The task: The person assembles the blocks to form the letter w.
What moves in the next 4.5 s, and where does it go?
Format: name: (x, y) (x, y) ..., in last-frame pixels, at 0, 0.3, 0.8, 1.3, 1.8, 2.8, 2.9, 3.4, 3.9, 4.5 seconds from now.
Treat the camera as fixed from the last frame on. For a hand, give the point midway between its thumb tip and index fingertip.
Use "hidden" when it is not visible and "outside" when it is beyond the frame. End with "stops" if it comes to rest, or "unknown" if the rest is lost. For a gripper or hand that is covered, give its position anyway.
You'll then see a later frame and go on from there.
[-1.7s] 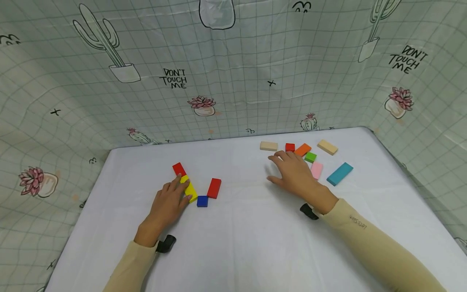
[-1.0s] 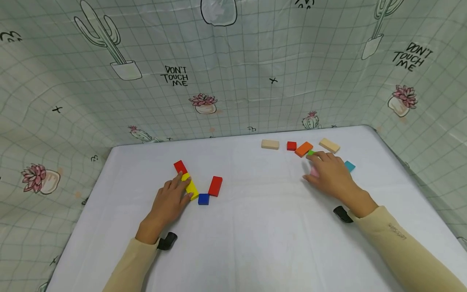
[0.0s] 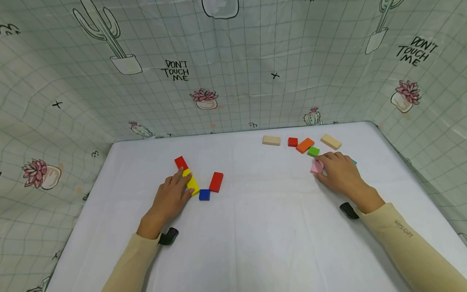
pink rectangular block: (317, 166) (317, 166) (302, 165) (273, 168) (247, 167) (227, 164) (226, 164) (224, 165) stops
right hand: (317, 166) (316, 166) (302, 165) (274, 167) (249, 167) (227, 164) (227, 164) (226, 165) (226, 165) (223, 167)

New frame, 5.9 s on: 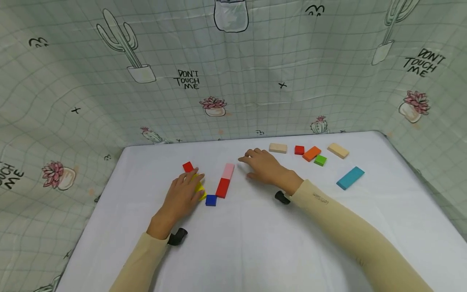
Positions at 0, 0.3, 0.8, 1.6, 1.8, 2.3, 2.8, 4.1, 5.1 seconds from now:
small red square block: (299, 150) (299, 150) (299, 150) (299, 150) (300, 150) (299, 150) (297, 150) (252, 164) (240, 162)
left hand: (206, 183) (218, 180) (227, 180) stops
right hand: (245, 167) (260, 164) (286, 156) (301, 150) (301, 150) (301, 150) (299, 150) (255, 163) (243, 161)

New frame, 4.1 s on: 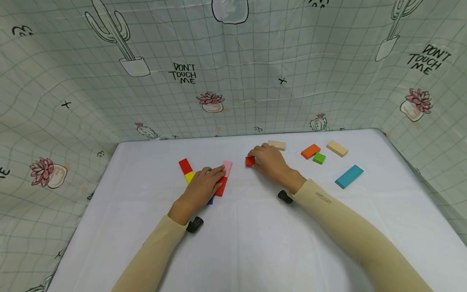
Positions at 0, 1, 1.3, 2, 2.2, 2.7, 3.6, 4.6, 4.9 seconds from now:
small red square block: (250, 161) (238, 159) stops
right hand: (253, 161) (241, 158) (240, 159) (240, 159) (246, 157) (265, 155) (301, 150) (310, 153) (309, 153)

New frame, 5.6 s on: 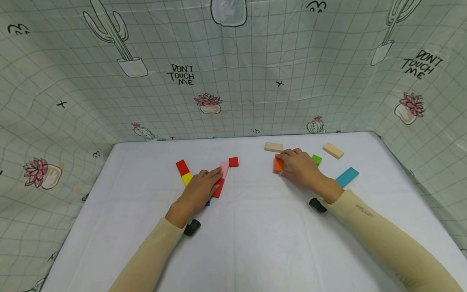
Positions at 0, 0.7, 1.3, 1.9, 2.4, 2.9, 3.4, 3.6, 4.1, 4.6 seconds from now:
orange rectangular block: (279, 165) (255, 173) (249, 173) (247, 173) stops
right hand: (280, 164) (256, 173) (250, 172) (249, 172) (248, 171) (249, 170) (267, 156) (271, 153) (275, 150) (273, 150)

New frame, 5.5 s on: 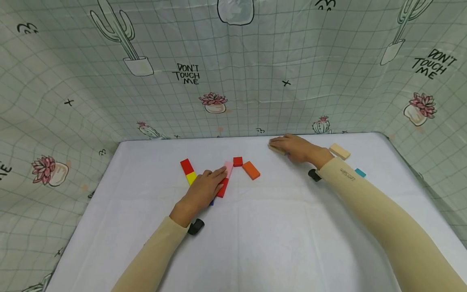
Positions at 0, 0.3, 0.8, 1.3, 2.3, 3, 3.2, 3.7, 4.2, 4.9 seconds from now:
natural wood rectangular block: (277, 148) (279, 151) (278, 157) (273, 175) (264, 189) stops
right hand: (280, 148) (280, 151) (279, 157) (274, 175) (266, 189) (264, 187) (264, 187) (263, 187) (263, 187) (274, 184)

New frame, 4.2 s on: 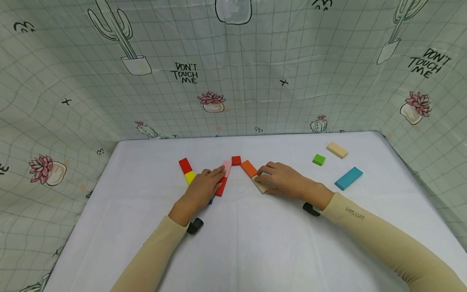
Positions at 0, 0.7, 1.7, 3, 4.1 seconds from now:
small green square block: (319, 160) (319, 160) (319, 160) (319, 160) (310, 164)
right hand: (261, 186) (272, 183) (312, 169) (321, 158) (310, 164)

